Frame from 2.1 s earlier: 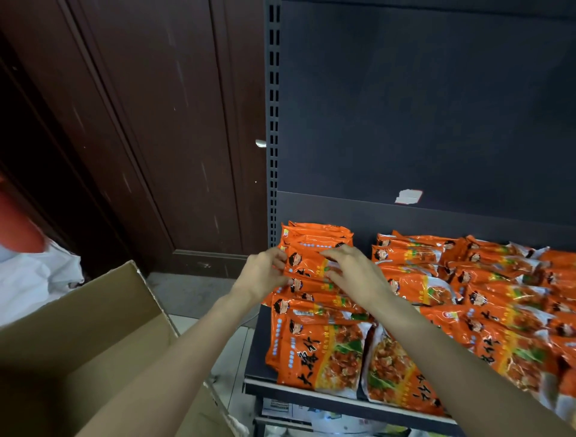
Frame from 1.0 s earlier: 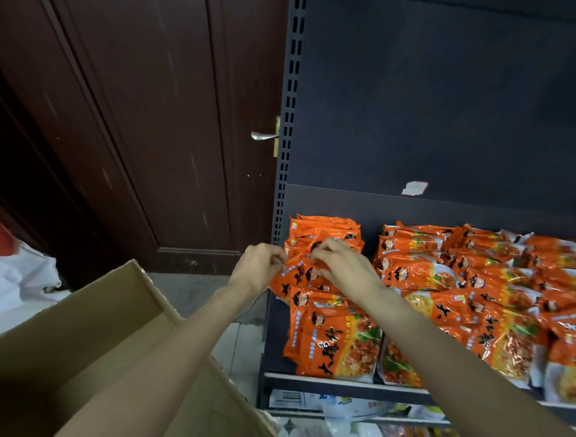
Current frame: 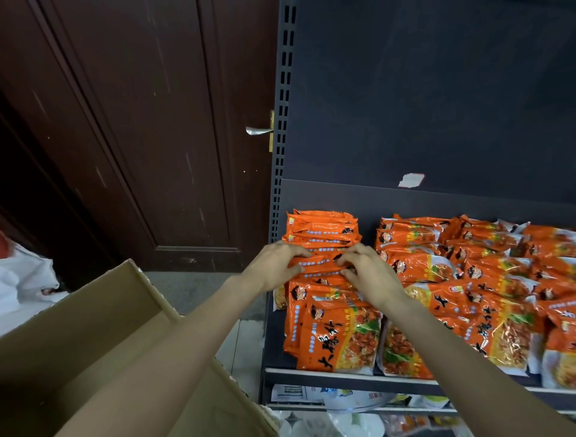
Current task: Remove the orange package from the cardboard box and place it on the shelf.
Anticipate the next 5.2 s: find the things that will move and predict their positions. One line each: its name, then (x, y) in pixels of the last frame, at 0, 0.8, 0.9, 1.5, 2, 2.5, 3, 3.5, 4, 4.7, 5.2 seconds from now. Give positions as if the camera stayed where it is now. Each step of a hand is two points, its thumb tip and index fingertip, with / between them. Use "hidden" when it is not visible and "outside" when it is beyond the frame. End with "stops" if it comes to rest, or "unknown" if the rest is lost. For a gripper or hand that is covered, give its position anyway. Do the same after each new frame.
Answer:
orange noodle packet: (322, 280) (319, 275) (319, 275) (312, 279) (311, 286) (328, 288) stops
orange noodle packets: (337, 335) (337, 335) (337, 335) (337, 335) (337, 335) (334, 331) (325, 325) (328, 323) (332, 334) (330, 334) (324, 335)
left hand: (303, 269)/(311, 252) (291, 269)/(294, 260) (293, 277)/(295, 264) (296, 269)/(298, 262) (300, 310)/(291, 283) (313, 339)/(290, 306) (290, 311)/(292, 293) (306, 336)/(294, 287) (317, 332)/(319, 288) (307, 337)/(278, 289) (298, 333)/(272, 286)
right hand: (341, 267)/(335, 257) (331, 254)/(330, 255) (334, 255)/(332, 255) (338, 268)/(326, 247) (328, 282)/(328, 264) (336, 318)/(333, 289) (346, 316)/(348, 290) (350, 310)/(351, 286) (351, 342)/(354, 295) (346, 332)/(347, 300) (325, 335)/(329, 283)

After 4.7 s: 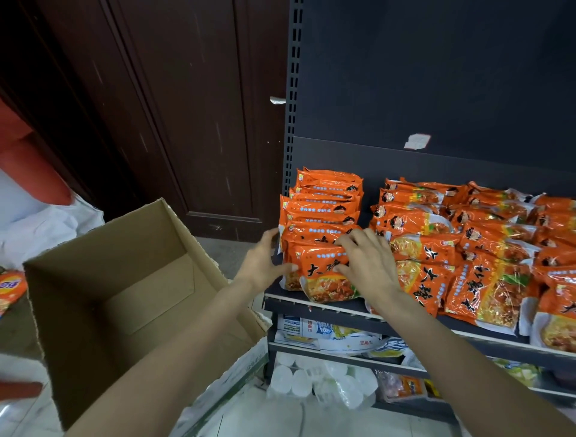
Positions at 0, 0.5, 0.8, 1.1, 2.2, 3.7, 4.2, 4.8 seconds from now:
left hand: (299, 265)/(279, 227) (291, 261)/(274, 223) (301, 263)/(284, 224) (307, 258)/(291, 224) (303, 184)/(290, 171) (313, 269)/(319, 209) (311, 266)/(315, 212) (320, 243)/(317, 204)
right hand: (335, 267)/(339, 241) (316, 267)/(324, 224) (329, 275)/(325, 225) (326, 273)/(331, 223) (325, 198)/(339, 167) (340, 269)/(339, 208) (337, 260)/(342, 207) (325, 245)/(343, 202)

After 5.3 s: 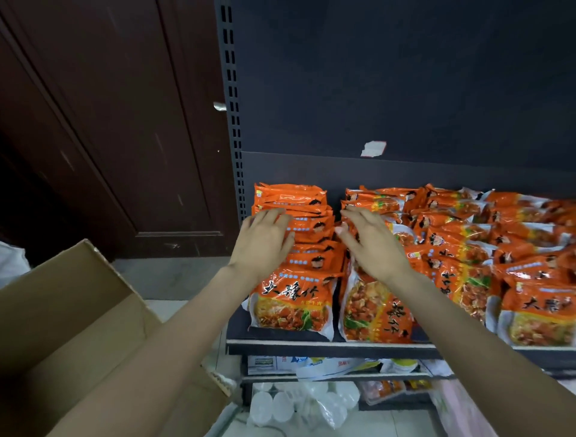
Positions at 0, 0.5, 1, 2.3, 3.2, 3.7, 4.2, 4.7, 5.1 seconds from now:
orange noodle packets: (373, 201) (373, 201) (384, 198) (373, 200) (384, 194) (391, 190) (395, 191) (392, 192) (390, 194)
left hand: (293, 228)/(292, 210) (353, 202)/(357, 182) (360, 200)/(361, 195) (353, 199)/(351, 188) (366, 185)/(366, 183) (362, 187)/(364, 189) (382, 194)/(370, 190) (366, 199)/(364, 182) (369, 194)/(374, 180)
right hand: (338, 226)/(342, 207) (401, 205)/(398, 189) (408, 187)/(397, 182) (393, 196)/(385, 191) (394, 190)/(388, 178) (409, 185)/(409, 190) (404, 199)/(402, 192) (396, 197)/(396, 171) (394, 202)/(393, 192)

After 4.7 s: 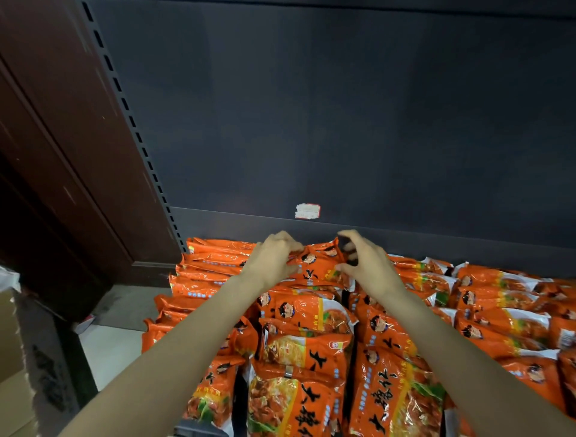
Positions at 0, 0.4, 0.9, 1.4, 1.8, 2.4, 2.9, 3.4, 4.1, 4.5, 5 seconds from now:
orange noodle packets: (319, 264) (317, 267) (315, 267) (320, 268) (308, 258) stops
orange noodle packet: (308, 290) (308, 290) (308, 290) (308, 290) (308, 290) (306, 285) (304, 288) (308, 282) (308, 282) (305, 277) (305, 277)
orange noodle packet: (307, 313) (307, 313) (307, 313) (307, 313) (307, 313) (307, 313) (307, 313) (307, 313) (307, 313) (303, 310) (293, 315)
left hand: (299, 266)/(302, 245) (302, 260)/(312, 244) (293, 262)/(307, 244) (305, 266)/(319, 258) (287, 276)/(297, 266) (278, 288)/(286, 280) (282, 275)/(291, 275) (296, 287)/(291, 253) (281, 291)/(291, 267) (279, 293)/(284, 278) (272, 306)/(283, 308)
right hand: (334, 267)/(338, 236) (336, 270)/(338, 258) (344, 257)/(339, 247) (341, 275)/(338, 264) (330, 274)/(324, 264) (321, 269)/(323, 268) (317, 278)/(316, 254) (329, 269)/(325, 261) (336, 287)/(329, 273) (325, 297)/(325, 287) (301, 324)/(303, 301)

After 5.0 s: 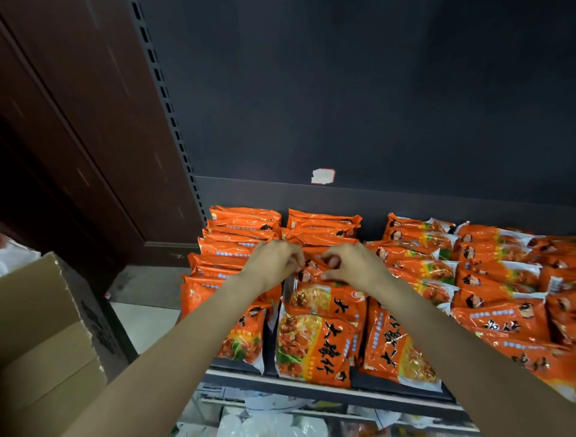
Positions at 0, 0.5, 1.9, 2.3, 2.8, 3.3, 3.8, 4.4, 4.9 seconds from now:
orange noodle packet: (312, 268) (324, 270) (320, 257) stops
orange noodle packet: (327, 302) (327, 302) (325, 301) (328, 305) (327, 299) (327, 299) (322, 287) (324, 281) (315, 272)
orange noodle packet: (316, 347) (316, 347) (316, 347) (316, 347) (330, 333) (323, 336) (315, 320) (318, 314) (315, 323)
left hand: (294, 260)/(303, 261) (308, 274)/(305, 251) (304, 328)/(318, 275) (306, 327)/(315, 285) (303, 333)/(297, 295) (300, 335)/(307, 288) (296, 331)/(305, 273) (305, 289)/(302, 256) (307, 248)/(305, 230)
right hand: (320, 275)/(320, 257) (340, 251)/(341, 251) (341, 305)/(356, 279) (332, 332)/(342, 281) (324, 324)/(328, 283) (338, 343)/(334, 295) (333, 335)/(331, 283) (345, 290)/(355, 256) (335, 253)/(341, 239)

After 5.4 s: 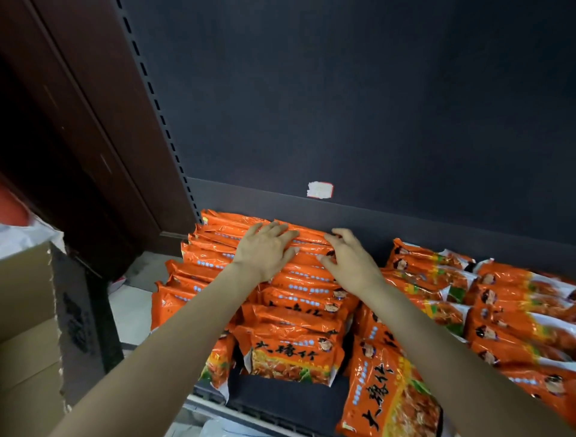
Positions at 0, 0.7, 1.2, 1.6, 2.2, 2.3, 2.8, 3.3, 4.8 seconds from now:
orange noodle packet: (432, 254) (432, 254) (432, 254) (432, 254) (415, 250) (411, 251) (421, 258) (411, 251) (411, 251)
orange noodle packet: (428, 273) (428, 273) (428, 273) (428, 273) (428, 273) (428, 273) (428, 273) (403, 267) (440, 280)
left hand: (299, 245)/(299, 226) (276, 340)/(293, 282) (364, 300)/(380, 280) (390, 260)/(391, 234) (401, 254)/(398, 234) (396, 259)/(392, 232) (403, 247)/(412, 229) (373, 269)/(375, 251) (414, 285)/(421, 253)
right hand: (317, 252)/(324, 229) (298, 337)/(319, 283) (409, 327)/(411, 291) (440, 272)/(443, 243) (426, 254)/(424, 247) (429, 249)/(431, 247) (437, 271)/(444, 244) (416, 273)/(408, 253) (454, 283)/(446, 259)

